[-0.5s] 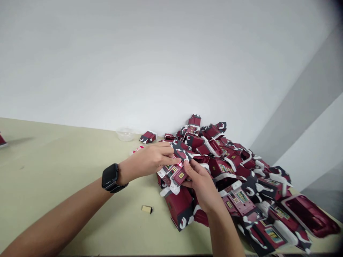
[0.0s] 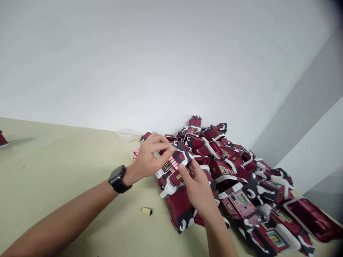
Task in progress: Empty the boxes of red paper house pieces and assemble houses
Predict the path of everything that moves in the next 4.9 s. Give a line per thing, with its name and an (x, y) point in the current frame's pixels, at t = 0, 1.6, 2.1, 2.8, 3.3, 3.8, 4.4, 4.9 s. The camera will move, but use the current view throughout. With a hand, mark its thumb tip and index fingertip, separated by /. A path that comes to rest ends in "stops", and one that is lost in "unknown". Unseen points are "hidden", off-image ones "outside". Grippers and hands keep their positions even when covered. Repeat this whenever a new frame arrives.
red paper house with dark roof: (174, 168) outside stops
red paper house with dark roof: (180, 209) (180, 209) (180, 209) (165, 199) (152, 181) (156, 161) (163, 168) (162, 171)
red and white striped awning piece: hidden hidden hidden (151, 147) (158, 141) (163, 143) (166, 162) (166, 164)
left hand: (174, 149)/(178, 152) (24, 160)/(13, 157) (149, 157)/(149, 156) (150, 142)/(149, 147) (158, 141)/(158, 146) (160, 145)/(164, 145) (164, 156)/(168, 162) (160, 158)/(165, 167)
right hand: (179, 164)/(177, 157) (141, 222)/(136, 204) unknown

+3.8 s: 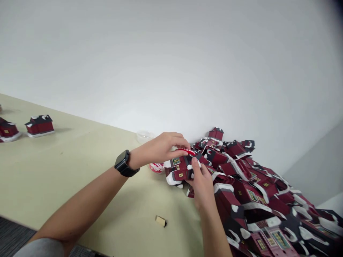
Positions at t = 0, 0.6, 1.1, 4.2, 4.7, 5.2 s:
red paper house with dark roof: (180, 169) (188, 178) (183, 182) hidden hidden (167, 182)
red and white striped awning piece: (189, 152) (189, 172) (187, 174) hidden hidden hidden
left hand: (187, 153)/(190, 154) (188, 165)/(191, 173) (182, 166)/(186, 177) unknown
right hand: (193, 158)/(188, 162) (196, 164)/(187, 166) (194, 166)/(189, 168) (158, 155)/(162, 147) unknown

